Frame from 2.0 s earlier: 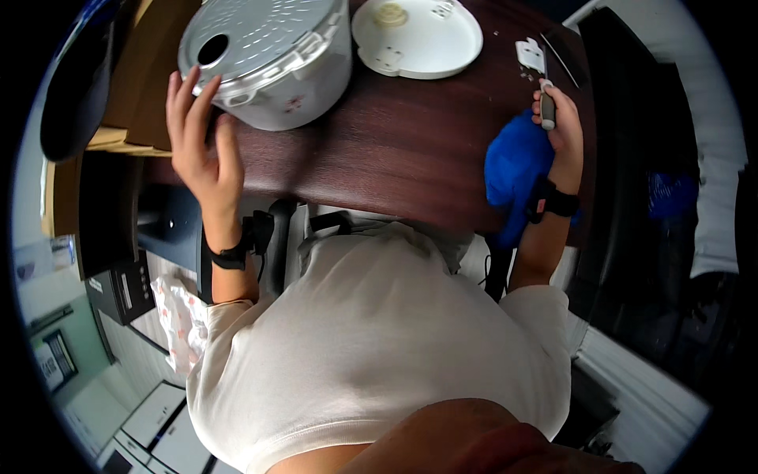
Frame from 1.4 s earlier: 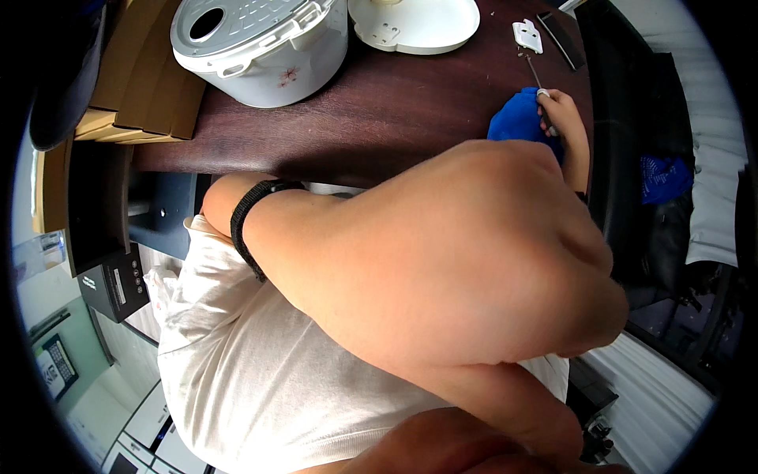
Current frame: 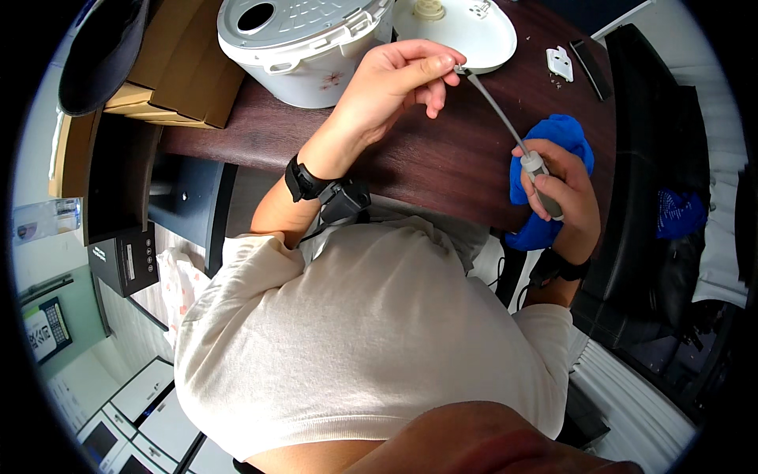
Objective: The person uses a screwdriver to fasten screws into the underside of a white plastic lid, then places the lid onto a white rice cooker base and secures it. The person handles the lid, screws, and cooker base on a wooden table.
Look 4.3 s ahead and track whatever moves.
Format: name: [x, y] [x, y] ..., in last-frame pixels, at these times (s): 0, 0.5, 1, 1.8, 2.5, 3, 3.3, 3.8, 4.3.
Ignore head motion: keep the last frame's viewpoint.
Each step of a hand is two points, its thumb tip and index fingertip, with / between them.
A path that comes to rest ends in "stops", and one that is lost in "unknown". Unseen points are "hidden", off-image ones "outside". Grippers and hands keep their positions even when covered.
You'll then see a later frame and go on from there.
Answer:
screwdriver with gray and white handle: [531, 161] [521, 161] [518, 161] [501, 159] [470, 138] [469, 135] stops
small metal screw: [458, 69] [455, 69] [453, 67] [411, 94] [420, 99] [426, 103] [429, 104] [358, 16] [353, 25]
left hand: [444, 56]/[461, 61] [440, 59]/[455, 63] [438, 58]/[457, 63] [394, 91]/[407, 86] [402, 124]/[409, 124] [427, 107]/[438, 117] [412, 105]/[428, 110] [256, 48]/[242, 24] [279, 51]/[283, 33]
right hand: [536, 175]/[514, 150] [520, 179]/[506, 150] [516, 179]/[504, 151] [503, 177]/[489, 145] [474, 145]/[469, 124] [437, 113]/[436, 101] [425, 109]/[423, 96] [352, 18]/[349, 9] [347, 23]/[342, 13]

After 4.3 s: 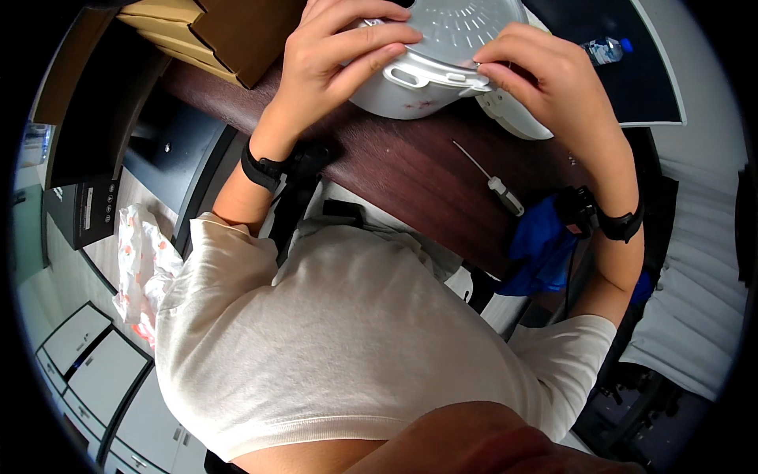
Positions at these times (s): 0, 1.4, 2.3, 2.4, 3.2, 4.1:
right hand: [486, 68]/[487, 55] [487, 73]/[490, 61] [580, 97]/[579, 90] [593, 107]/[592, 102] [569, 161]/[573, 162] [572, 158]/[574, 162]

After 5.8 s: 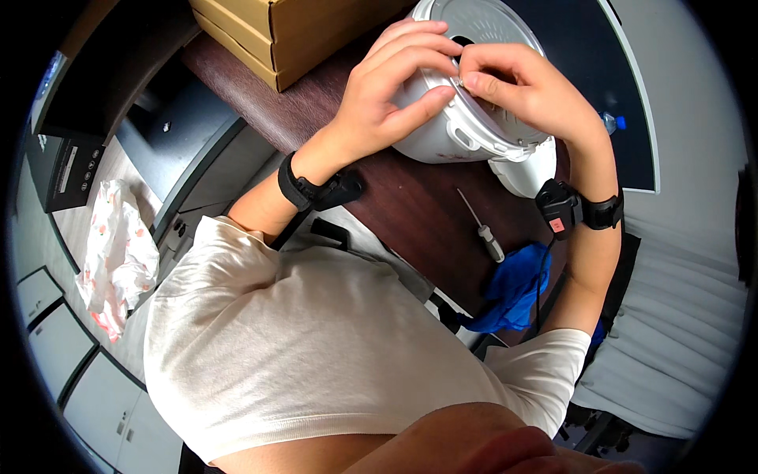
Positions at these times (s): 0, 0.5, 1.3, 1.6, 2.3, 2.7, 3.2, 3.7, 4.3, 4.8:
right hand: [463, 83]/[470, 90] [467, 82]/[471, 88] [459, 83]/[468, 91] [458, 77]/[466, 94] [470, 78]/[469, 75] [474, 91]/[465, 72] [470, 87]/[460, 68] [469, 86]/[468, 73] stops

